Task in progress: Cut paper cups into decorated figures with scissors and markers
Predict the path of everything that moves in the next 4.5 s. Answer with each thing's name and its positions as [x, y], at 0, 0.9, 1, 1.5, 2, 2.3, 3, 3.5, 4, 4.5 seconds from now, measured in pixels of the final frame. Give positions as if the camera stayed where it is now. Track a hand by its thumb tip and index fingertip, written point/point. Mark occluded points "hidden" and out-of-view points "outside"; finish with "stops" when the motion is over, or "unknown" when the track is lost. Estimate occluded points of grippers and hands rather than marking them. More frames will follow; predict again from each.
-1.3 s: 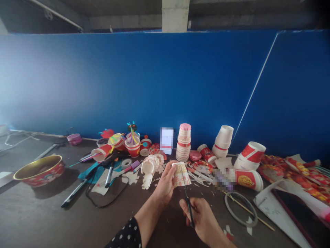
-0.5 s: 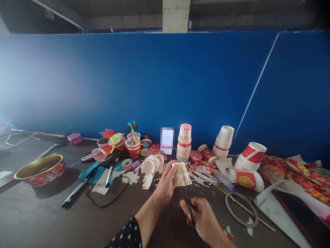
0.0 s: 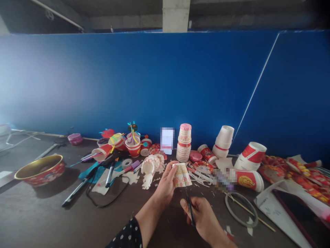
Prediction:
left hand: [177, 165]/[178, 163] [177, 165]/[178, 164] [177, 165]/[178, 163] [175, 164]/[177, 159] [176, 165]/[177, 160] stops

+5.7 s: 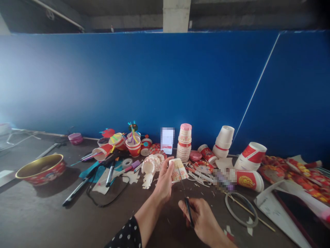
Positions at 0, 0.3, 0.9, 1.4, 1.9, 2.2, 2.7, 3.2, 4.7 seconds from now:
left hand: [174, 161]/[173, 157] [174, 162]/[174, 159] [176, 164]/[177, 162] [179, 165]/[180, 163] [179, 166]/[179, 163] [178, 166]/[179, 164] [179, 165]/[180, 163] [179, 165]/[179, 164] [177, 166]/[180, 167]

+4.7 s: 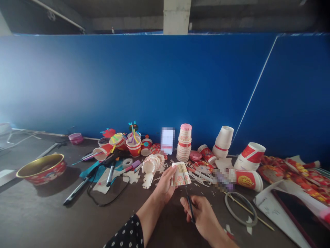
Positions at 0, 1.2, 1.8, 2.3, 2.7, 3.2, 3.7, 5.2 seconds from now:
left hand: [177, 166]/[180, 166] [174, 164]/[181, 165] stops

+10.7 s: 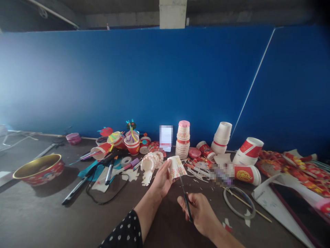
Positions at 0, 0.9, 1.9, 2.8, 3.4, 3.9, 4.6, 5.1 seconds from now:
right hand: [178, 198]/[186, 215] [178, 198]/[186, 214] [179, 199]/[186, 215] [178, 197]/[186, 215] [179, 195]/[186, 212] [179, 194]/[187, 212] [180, 192]/[188, 211] [180, 191]/[187, 210]

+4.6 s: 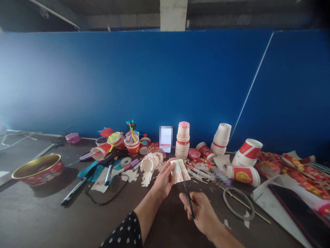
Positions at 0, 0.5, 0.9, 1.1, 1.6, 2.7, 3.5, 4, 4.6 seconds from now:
right hand: [180, 193]/[187, 212] [180, 192]/[187, 211] [180, 192]/[186, 211] [180, 192]/[186, 212] [179, 194]/[185, 212] [176, 199]/[185, 218] [177, 199]/[185, 220] [177, 199]/[185, 217] [177, 199]/[185, 215]

